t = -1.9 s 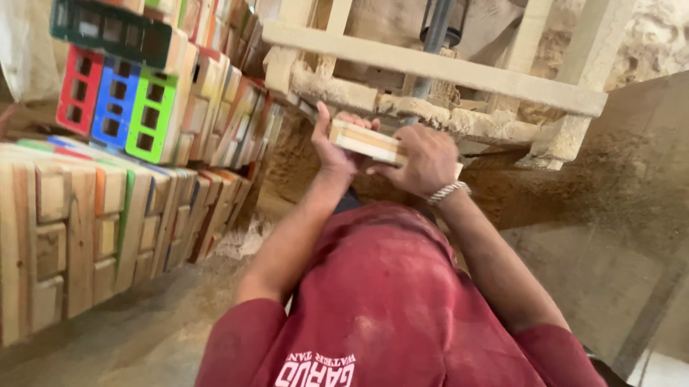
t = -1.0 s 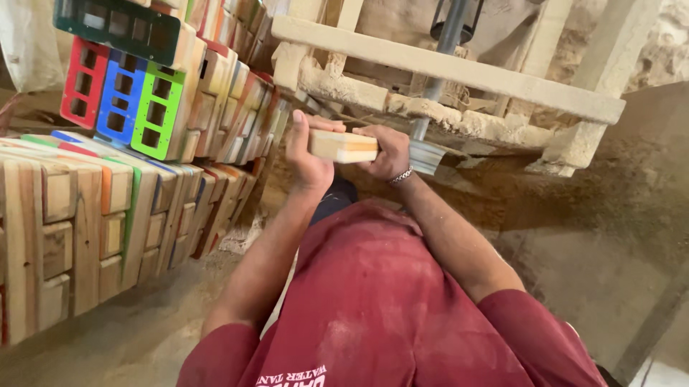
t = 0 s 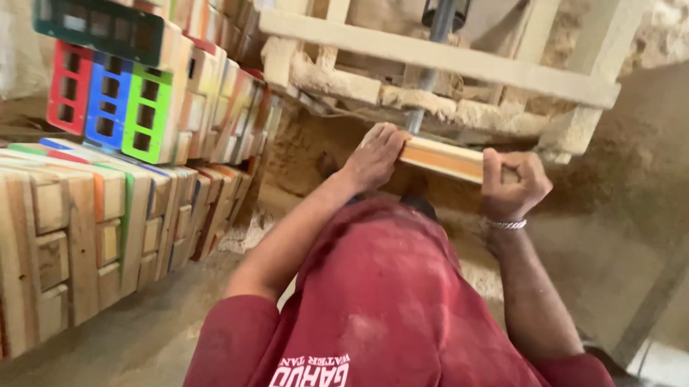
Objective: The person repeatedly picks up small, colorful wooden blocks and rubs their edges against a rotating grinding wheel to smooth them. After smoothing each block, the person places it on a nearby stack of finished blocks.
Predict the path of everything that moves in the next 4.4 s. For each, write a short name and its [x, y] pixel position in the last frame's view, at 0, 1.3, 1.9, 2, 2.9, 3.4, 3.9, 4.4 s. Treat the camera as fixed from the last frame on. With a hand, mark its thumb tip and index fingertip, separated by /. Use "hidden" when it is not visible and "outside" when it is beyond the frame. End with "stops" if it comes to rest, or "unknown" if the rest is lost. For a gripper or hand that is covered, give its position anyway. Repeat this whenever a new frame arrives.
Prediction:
red-faced wooden block: [450, 161] [374, 166] [349, 183] [348, 182] [455, 155] outside outside hidden
left hand: [392, 157]/[407, 138] [305, 120]/[332, 143] [302, 147]/[327, 166] [304, 146]/[329, 164] [439, 164]/[440, 148] [606, 258]/[609, 258] [517, 222]/[514, 225] [401, 157]/[402, 163]
right hand: [490, 152]/[500, 164] [383, 185]/[409, 174] [355, 192]/[370, 172] [354, 192]/[365, 169] [452, 234]/[484, 193] outside outside unknown

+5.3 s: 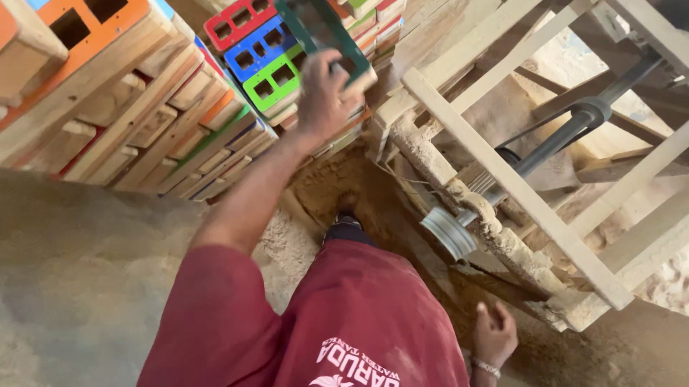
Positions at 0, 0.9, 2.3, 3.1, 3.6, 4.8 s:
dark green-faced wooden block: [323, 38] [471, 270] [431, 180] [476, 202] [468, 205] [543, 274]
left hand: [357, 96]/[345, 81] [452, 200]/[450, 200] [400, 126]/[391, 131] [434, 144]/[449, 167] [420, 148]/[435, 170] [468, 245]/[484, 224]
right hand: [481, 302]/[497, 299] [495, 302]/[501, 283] [466, 195]/[463, 203] [451, 222]/[483, 225] [442, 204]/[465, 195] [564, 281]/[572, 284]

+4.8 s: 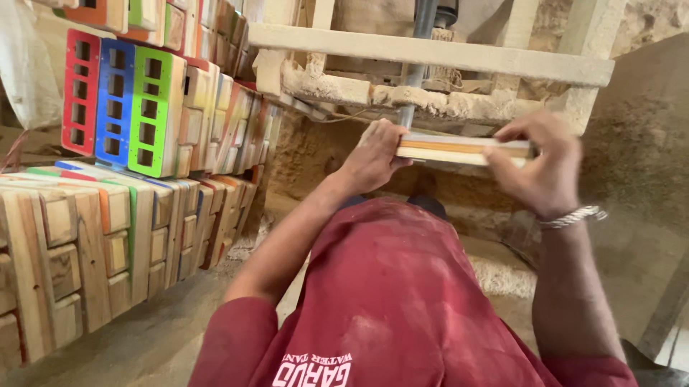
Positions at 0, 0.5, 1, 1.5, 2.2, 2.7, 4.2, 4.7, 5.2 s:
dark green-faced wooden block: [465, 151] [421, 149] [339, 144] [359, 136] [315, 153] [318, 145] hidden hidden hidden
left hand: [409, 161]/[404, 133] [372, 147]/[379, 132] [306, 157]/[304, 136] [248, 114]/[295, 104] [249, 128]/[283, 142] [249, 123]/[291, 132] [464, 208]/[467, 208] [464, 194]/[453, 208] [201, 119]/[171, 102]
right hand: [496, 136]/[507, 131] [455, 132]/[463, 136] [366, 127]/[373, 129] [426, 121]/[426, 128] [324, 160]/[339, 137] [328, 161]/[338, 137] unknown

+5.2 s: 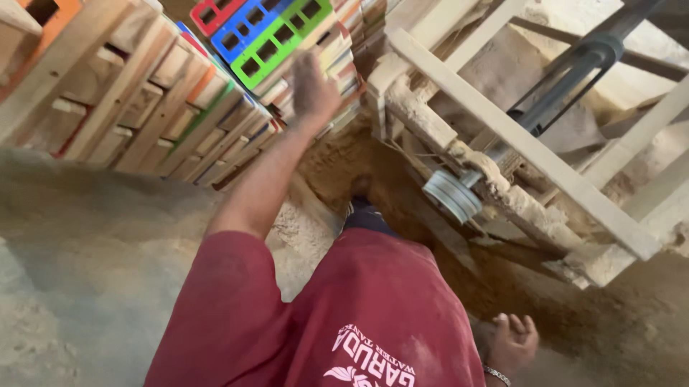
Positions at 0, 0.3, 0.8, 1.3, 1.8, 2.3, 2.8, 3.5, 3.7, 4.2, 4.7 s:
lime green-faced wooden block: [280, 39] [280, 39] [436, 185] [495, 250] [514, 244] [463, 208] [411, 168] [445, 190] [428, 183] [405, 162] [454, 160]
left hand: [329, 80]/[320, 52] [289, 69]/[278, 54] [419, 200]/[427, 189] [478, 263]/[509, 247] [454, 202]/[475, 192] [423, 178]/[429, 169] [371, 152]/[383, 136] [400, 124]/[417, 153] [381, 117]/[399, 143] [384, 115]/[399, 137] [433, 182]/[438, 144]
right hand: [508, 316]/[530, 315] [511, 304]/[527, 303] [524, 247]/[515, 235] [553, 267]/[543, 271] [560, 250]/[573, 263] [512, 219]/[508, 228] [470, 177]/[466, 182] [426, 192]/[453, 188] [428, 177]/[438, 171] [410, 166]/[431, 151] [441, 175]/[458, 161]

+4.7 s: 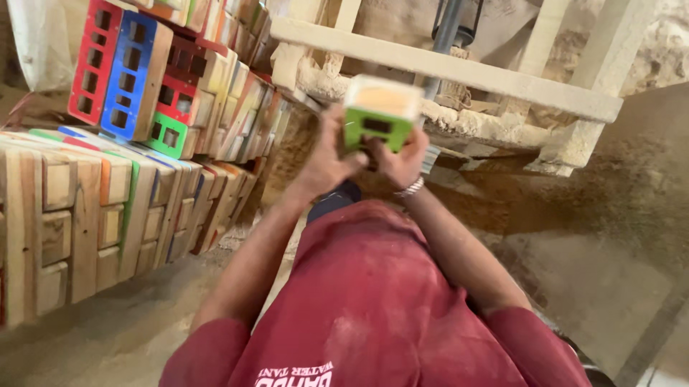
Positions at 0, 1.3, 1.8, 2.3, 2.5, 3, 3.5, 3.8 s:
lime green-faced wooden block: [380, 116] [374, 162] [386, 161] [376, 176] [371, 180] [350, 180] [396, 168] [533, 229]
left hand: [361, 155]/[351, 113] [338, 160]/[345, 147] [325, 152]/[318, 114] [323, 130]/[337, 147] [321, 133]/[330, 150] [314, 145]/[322, 160] [382, 167]/[388, 143] [514, 212]/[518, 189]
right hand: [372, 139]/[382, 118] [407, 150]/[411, 150] [449, 150]/[445, 151] [367, 193]/[391, 175] [361, 187]/[379, 173] [352, 189]/[362, 168] [409, 179]/[430, 153] [522, 262]/[560, 247]

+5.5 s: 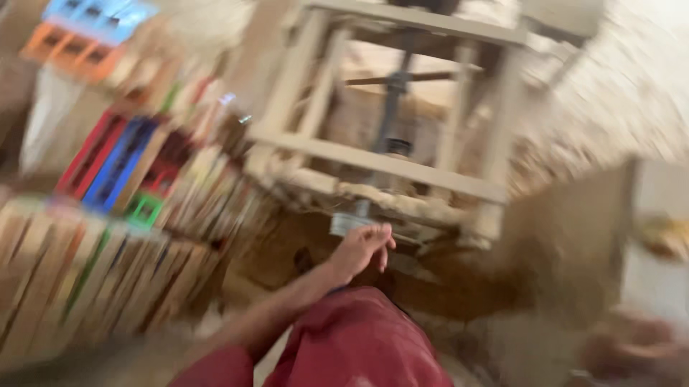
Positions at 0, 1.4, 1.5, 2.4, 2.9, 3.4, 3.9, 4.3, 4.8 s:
orange-faced wooden block: hidden outside [94, 198] [394, 275] [398, 237] [352, 232] [299, 224] [329, 227] [326, 251]
left hand: [390, 233]/[391, 249] [66, 257]/outside [182, 245]/[131, 235] [352, 216]/[366, 229] [358, 201]/[358, 206] [320, 204]/[316, 209] [231, 207]/[242, 205] [276, 198]/[298, 213] [286, 226]/[304, 240]

